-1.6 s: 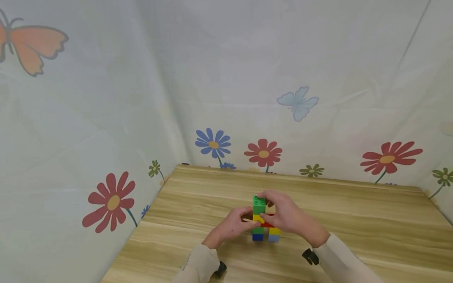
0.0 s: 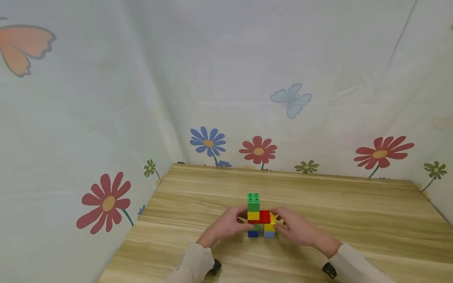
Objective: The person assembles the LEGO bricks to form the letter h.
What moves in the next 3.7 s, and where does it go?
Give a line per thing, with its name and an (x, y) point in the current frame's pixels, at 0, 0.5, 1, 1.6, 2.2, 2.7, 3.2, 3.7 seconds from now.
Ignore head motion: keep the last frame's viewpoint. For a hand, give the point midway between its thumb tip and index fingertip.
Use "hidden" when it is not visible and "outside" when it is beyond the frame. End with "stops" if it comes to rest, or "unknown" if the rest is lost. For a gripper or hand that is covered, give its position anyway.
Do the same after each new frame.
multicolored LEGO letter h assembly: (258, 219) (259, 220) (264, 218) (270, 215) stops
left hand: (252, 217) (251, 219) (255, 217) (259, 212) (260, 211) (262, 212) (263, 214) (263, 216)

